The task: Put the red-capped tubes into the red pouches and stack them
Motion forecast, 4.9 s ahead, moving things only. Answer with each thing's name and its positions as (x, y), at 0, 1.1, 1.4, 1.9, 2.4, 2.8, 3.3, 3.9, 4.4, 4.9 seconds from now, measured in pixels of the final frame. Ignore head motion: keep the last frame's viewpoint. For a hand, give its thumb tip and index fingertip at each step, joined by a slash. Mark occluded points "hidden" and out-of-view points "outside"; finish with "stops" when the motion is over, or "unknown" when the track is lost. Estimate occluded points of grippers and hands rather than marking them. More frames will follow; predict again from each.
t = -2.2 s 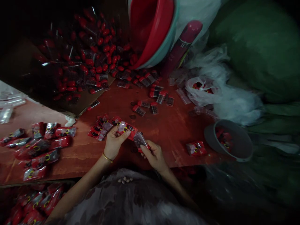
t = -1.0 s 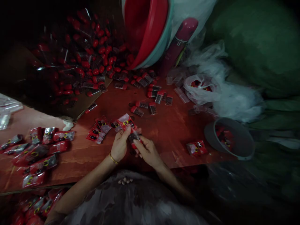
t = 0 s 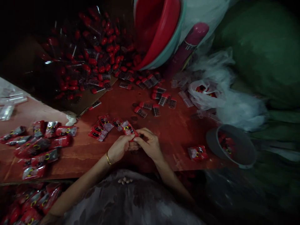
red printed pouch: (128, 129) (123, 136) (124, 138) (96, 133) (52, 144) stops
red printed pouch: hidden (119, 125) (119, 125) (119, 125) (119, 125) (119, 125) (119, 125) (125, 122) (128, 126) (126, 126)
red-capped clear tube: (141, 112) (141, 112) (141, 112) (141, 112) (141, 112) (139, 113) (140, 123) (145, 124) stops
left hand: (136, 135)/(139, 138) (122, 132)/(127, 144) (124, 133)/(129, 145) (101, 137)/(105, 142) (34, 146)/(25, 153) (106, 124)/(105, 119) (120, 126)/(123, 122) (127, 125)/(128, 124) (129, 129)/(130, 129) unknown
right hand: (134, 137)/(133, 134) (129, 139)/(126, 140) (130, 139)/(128, 141) (131, 139)/(130, 139) (133, 136)/(131, 135) (143, 119)/(139, 111) (139, 130)/(136, 124) (133, 126)/(130, 126) (133, 127)/(133, 137) (131, 127)/(129, 133)

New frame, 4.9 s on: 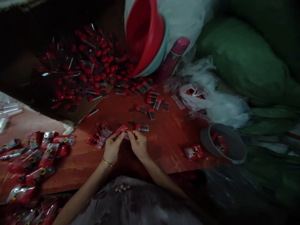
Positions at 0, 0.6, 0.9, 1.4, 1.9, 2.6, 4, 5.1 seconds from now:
red printed pouch: (124, 131) (121, 130) (120, 131) (128, 134) (131, 143) (132, 145) (121, 130) (128, 135)
red-capped clear tube: (142, 128) (140, 129) (141, 135) (143, 139) hidden hidden (141, 138) (136, 143)
right hand: (128, 132)/(127, 138) (141, 134)/(142, 125) (142, 136)/(141, 133) (143, 138)/(142, 134) (131, 139)/(130, 138) (129, 134)/(132, 141) (140, 138)/(144, 132) (140, 142)/(140, 140)

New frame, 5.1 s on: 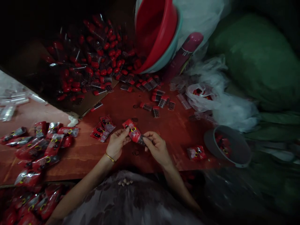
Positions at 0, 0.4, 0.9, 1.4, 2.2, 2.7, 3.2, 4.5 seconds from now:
red printed pouch: (132, 131) (129, 125) (126, 124) (121, 122) hidden hidden hidden hidden
red-capped clear tube: (140, 139) (139, 133) (135, 131) (127, 130) hidden hidden hidden hidden
red printed pouch: (108, 127) (108, 127) (108, 127) (108, 127) (108, 127) (112, 127) (119, 124) (131, 122)
red-capped clear tube: (156, 111) (156, 111) (156, 111) (156, 111) (142, 119) (142, 122) (141, 126) hidden
left hand: (131, 130)/(129, 131) (137, 131)/(134, 129) (136, 129)/(136, 131) (129, 126)/(132, 127) (90, 128)/(89, 122) (113, 126)/(115, 121) (118, 124)/(120, 119) (124, 125)/(118, 115)
right hand: (144, 138)/(144, 137) (143, 133)/(143, 132) (138, 133)/(138, 132) (133, 134)/(133, 132) (145, 126)/(141, 119) (134, 132)/(132, 127) (126, 130)/(124, 126) (136, 121)/(136, 129)

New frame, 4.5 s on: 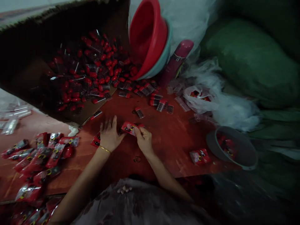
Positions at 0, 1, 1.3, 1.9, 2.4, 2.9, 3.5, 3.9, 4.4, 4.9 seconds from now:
red printed pouch: (130, 129) (126, 132) (126, 133) (130, 138) (129, 129) (128, 128) (123, 129) hidden hidden hidden
red-capped clear tube: hidden (143, 130) (144, 141) (142, 144) (136, 137) (135, 135) hidden hidden hidden hidden
red printed pouch: hidden hidden hidden hidden (119, 133) (119, 133) (119, 133) (119, 133) (121, 132) (129, 125)
red-capped clear tube: (139, 112) (139, 112) (139, 112) (139, 112) (139, 112) (139, 112) (139, 112) (138, 114) (139, 125) (139, 125)
left hand: (123, 132)/(117, 122) (126, 131)/(122, 132) (125, 131)/(122, 133) (131, 136)/(130, 135) (133, 136)/(133, 136) (134, 136)/(133, 135) (129, 134)/(130, 137) (63, 140)/(76, 136) (124, 131)/(124, 128) (128, 129)/(129, 128)
right hand: (135, 128)/(136, 135) (144, 132)/(146, 130) (145, 142)/(145, 141) (141, 146)/(141, 143) (140, 137)/(139, 137) (140, 137)/(139, 136) (131, 137)/(134, 139) (134, 119)/(136, 115) (141, 130)/(140, 123) (132, 132)/(130, 136)

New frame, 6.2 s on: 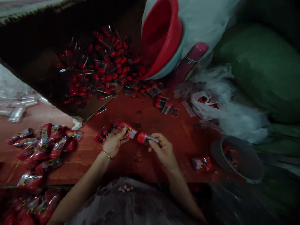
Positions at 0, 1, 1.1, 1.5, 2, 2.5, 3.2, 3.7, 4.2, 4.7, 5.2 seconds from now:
red printed pouch: (128, 130) (125, 128) (126, 129) (127, 129) (127, 127) (133, 126) (145, 139) (146, 138) (145, 137) stops
red-capped clear tube: (147, 139) (136, 136) (136, 137) (137, 138) (138, 136) hidden hidden hidden hidden hidden hidden
left hand: (127, 127)/(126, 130) (135, 130)/(137, 130) (137, 133)/(139, 131) (137, 135)/(141, 133) (136, 135)/(139, 137) (142, 136)/(144, 134) (144, 145)/(144, 135) (140, 142)/(143, 137) (144, 142)/(141, 129) (144, 139)/(142, 135) (143, 140)/(144, 133)
right hand: (148, 139)/(148, 138) (137, 140)/(135, 141) (137, 140)/(134, 142) (137, 140)/(134, 142) (138, 140)/(136, 138) (141, 140)/(136, 139) (146, 143)/(141, 140) (141, 143)/(140, 136) (140, 141)/(139, 138) (148, 140)/(144, 138) (148, 139)/(145, 140)

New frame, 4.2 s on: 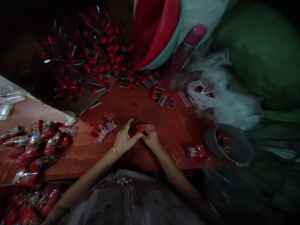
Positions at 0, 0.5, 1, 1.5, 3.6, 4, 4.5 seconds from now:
bunch of red-capped tubes: (162, 97) (162, 97) (162, 97) (162, 97) (141, 112) (148, 112) (148, 112)
left hand: (139, 135)/(137, 122) (140, 132)/(138, 127) stops
right hand: (136, 133)/(135, 130) (144, 132)/(140, 130) (144, 131)/(141, 132) (145, 131)/(141, 131) (139, 117)/(143, 107) (135, 128)/(135, 123) (133, 129)/(131, 127)

